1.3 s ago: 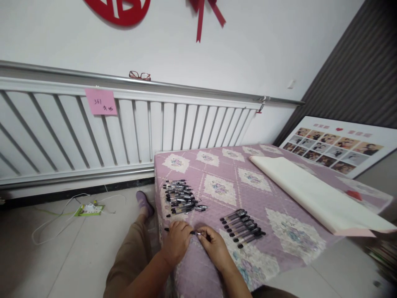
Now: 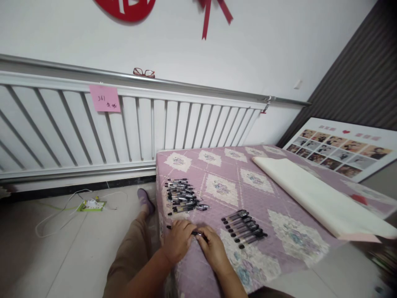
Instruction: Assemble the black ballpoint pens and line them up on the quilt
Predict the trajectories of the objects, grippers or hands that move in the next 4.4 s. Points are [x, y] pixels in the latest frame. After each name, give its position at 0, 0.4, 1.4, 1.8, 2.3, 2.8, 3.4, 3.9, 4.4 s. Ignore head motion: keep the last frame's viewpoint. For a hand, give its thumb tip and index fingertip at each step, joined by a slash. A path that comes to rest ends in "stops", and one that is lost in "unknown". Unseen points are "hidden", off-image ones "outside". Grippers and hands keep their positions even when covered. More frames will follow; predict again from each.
black ballpoint pen: [187, 230] [191, 228] [191, 229] [191, 229] [190, 229] [190, 229] [197, 230] stops
right hand: [198, 235]/[194, 233] [202, 232]/[199, 231] [203, 231]/[200, 234] [202, 231]/[200, 233] [202, 231]/[200, 234] [202, 231]/[200, 235] [217, 227]/[214, 230] [223, 227]/[218, 228] [222, 226]/[218, 227]

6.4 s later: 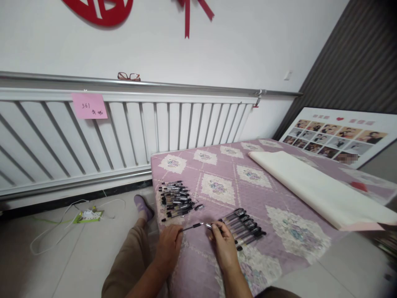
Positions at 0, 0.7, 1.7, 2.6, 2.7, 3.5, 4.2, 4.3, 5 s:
black ballpoint pen: [185, 229] [187, 230] [189, 230] [227, 239] [238, 242] [258, 248] [257, 248] stops
left hand: [180, 233]/[184, 231] [181, 234]/[186, 231] [181, 235]/[186, 233] [185, 244]/[184, 227] [185, 244]/[184, 229] [184, 242]/[185, 232] stops
right hand: [213, 224]/[211, 225] [210, 224]/[211, 221] [204, 227]/[201, 221] [248, 238]/[244, 232] [259, 240]/[254, 234] [273, 239]/[271, 238] [271, 237]/[268, 239] [272, 237]/[268, 239] [270, 238]/[272, 238]

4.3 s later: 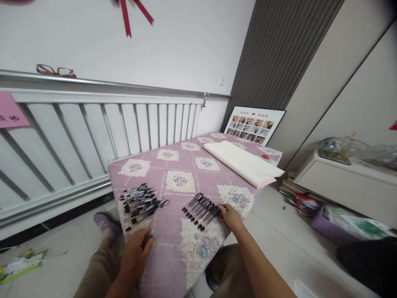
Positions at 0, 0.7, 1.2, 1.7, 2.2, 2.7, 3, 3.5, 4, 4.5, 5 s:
black ballpoint pen: hidden hidden hidden [138, 221] [138, 215] [141, 213] [142, 214] [143, 216] [143, 218] stops
left hand: [152, 238]/[151, 230] [151, 239]/[150, 231] [150, 237]/[151, 231] [148, 235]/[154, 230] [142, 215]/[145, 215] [143, 215]/[145, 214] [145, 215]/[146, 216] [144, 216]/[146, 217] [146, 218]/[148, 219] [146, 219]/[148, 219] [146, 221]/[149, 222]
right hand: [220, 206]/[218, 208] [220, 207]/[221, 207] [223, 207]/[221, 209] [185, 210]/[184, 209] [151, 216]/[146, 216] [150, 217]/[149, 218] [150, 217]/[147, 219] [160, 214]/[159, 212] [161, 212]/[161, 212] [161, 214]/[161, 213] [159, 215]/[159, 215]

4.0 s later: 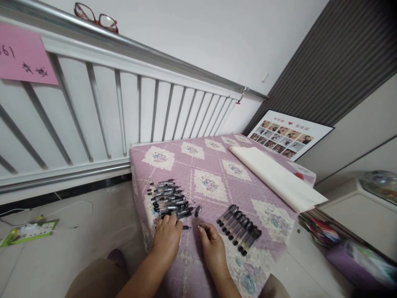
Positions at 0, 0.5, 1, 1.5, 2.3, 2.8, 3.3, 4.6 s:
black ballpoint pen: [176, 227] [177, 228] [177, 232] [178, 233] [179, 235] [182, 234] stops
small silver pen tip: [199, 226] [198, 228] [196, 231] [194, 232] [195, 234] [198, 234] hidden hidden
left hand: [178, 227]/[179, 228] [180, 229]/[182, 230] [181, 232]/[182, 234] [181, 233]/[183, 234] [183, 233]/[184, 236] [184, 234]/[185, 236] stops
right hand: [200, 227]/[198, 226] [200, 229]/[198, 227] [198, 231]/[196, 229] [196, 233]/[194, 232] [195, 234]/[194, 234] [195, 235]/[194, 233] [194, 233]/[193, 235] [195, 233]/[194, 237]

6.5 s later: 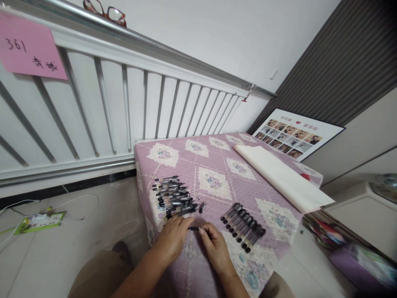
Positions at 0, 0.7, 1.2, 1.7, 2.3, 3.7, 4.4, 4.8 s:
black ballpoint pen: [187, 228] [188, 227] [187, 222] [182, 217] [183, 219] [189, 227] [190, 229] [192, 232]
clear and black pen cap: [202, 208] [202, 208] [202, 208] [199, 208] [208, 215] [210, 226] [204, 230] [205, 235]
left hand: [185, 227]/[194, 220] [186, 229]/[188, 228] [183, 224]/[184, 224] [179, 220]/[181, 220] [180, 222]/[182, 222] [185, 230]/[187, 229] [188, 231]/[189, 232] [187, 234]/[191, 231]
right hand: [200, 229]/[199, 233] [205, 226]/[202, 230] [208, 222]/[205, 219] [201, 213]/[201, 202] [207, 217]/[209, 211] [208, 224]/[207, 218] [201, 228]/[198, 226] [200, 234]/[198, 234]

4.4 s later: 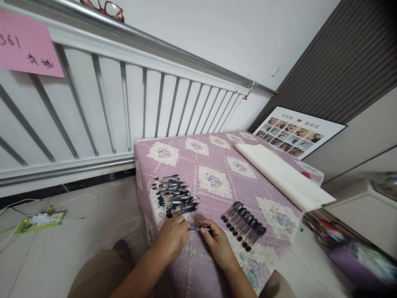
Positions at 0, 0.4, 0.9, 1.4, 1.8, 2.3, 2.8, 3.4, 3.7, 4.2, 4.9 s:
black ballpoint pen: [190, 228] [192, 232] [201, 242] [227, 210] [229, 208] [228, 210] [229, 206] stops
black ballpoint pen: hidden hidden hidden hidden hidden [179, 213] [180, 211] [182, 214] [183, 216] [184, 217] [184, 219]
left hand: [188, 230]/[189, 232] [188, 233]/[191, 230] [193, 240]/[200, 234] [192, 236]/[196, 235] [192, 235]/[195, 233] [187, 226]/[191, 226] [180, 217]/[182, 216] [181, 220]/[181, 219] [182, 222]/[182, 220] [184, 223]/[183, 222] [181, 222]/[182, 222]
right hand: [202, 227]/[199, 225] [200, 233]/[198, 234] [210, 238]/[207, 240] [236, 206]/[230, 207] [236, 204]/[231, 207] [232, 206]/[227, 207] [199, 212]/[194, 207] [204, 208]/[200, 205] [205, 205]/[201, 201] [199, 197]/[199, 197] [211, 218]/[208, 213]

